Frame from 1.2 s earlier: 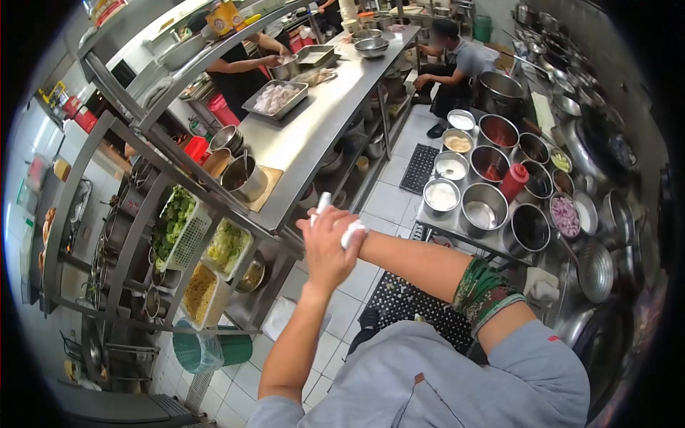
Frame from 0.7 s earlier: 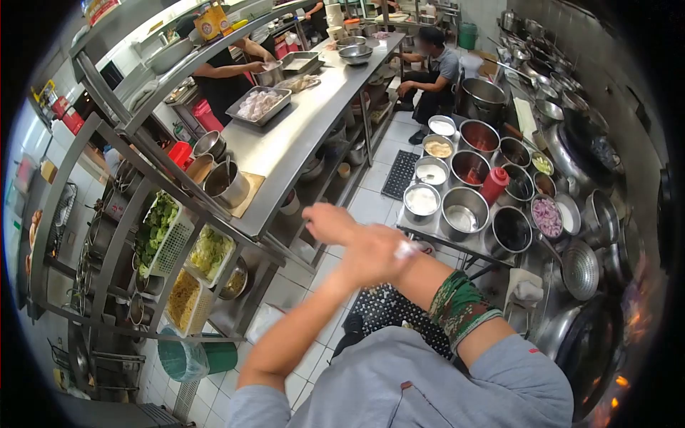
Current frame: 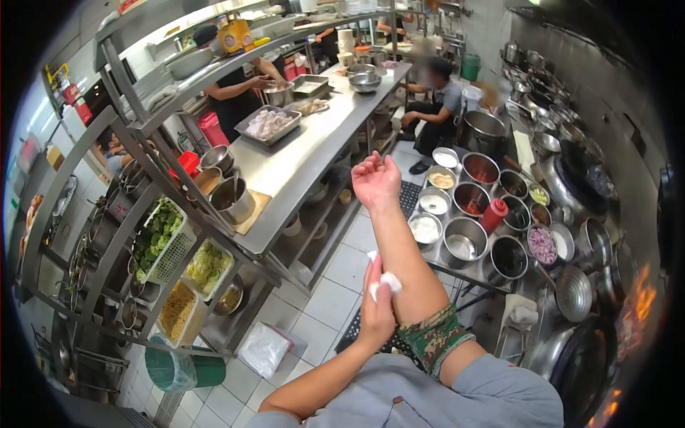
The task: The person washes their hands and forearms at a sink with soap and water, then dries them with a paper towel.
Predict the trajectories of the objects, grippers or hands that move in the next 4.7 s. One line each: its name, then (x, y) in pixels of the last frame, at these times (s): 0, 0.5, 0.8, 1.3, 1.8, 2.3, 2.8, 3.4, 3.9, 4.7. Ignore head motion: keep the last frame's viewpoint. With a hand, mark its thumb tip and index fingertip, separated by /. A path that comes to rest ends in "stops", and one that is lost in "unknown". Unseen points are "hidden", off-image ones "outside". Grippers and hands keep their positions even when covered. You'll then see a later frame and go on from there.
crumpled white paper towel: (385, 282) (309, 247) (274, 282) (229, 326) (246, 336) (268, 348) hidden hidden hidden hidden
left hand: (386, 286)/(391, 264) (302, 240)/(316, 230) (368, 346)/(363, 340) (222, 310)/(245, 311) (158, 261)/(158, 243) (223, 338)/(249, 325) (213, 316)/(235, 304) (188, 395)/(195, 394) (205, 353)/(208, 350) (460, 371)/(454, 376)
right hand: (386, 158)/(376, 157) (362, 237)/(342, 238) (318, 279)/(309, 282) (227, 349)/(215, 330) (232, 334)/(226, 332) (285, 321)/(271, 311) (223, 308)/(229, 284) (377, 372)/(377, 381) (371, 369)/(373, 371) (473, 277)/(472, 272)

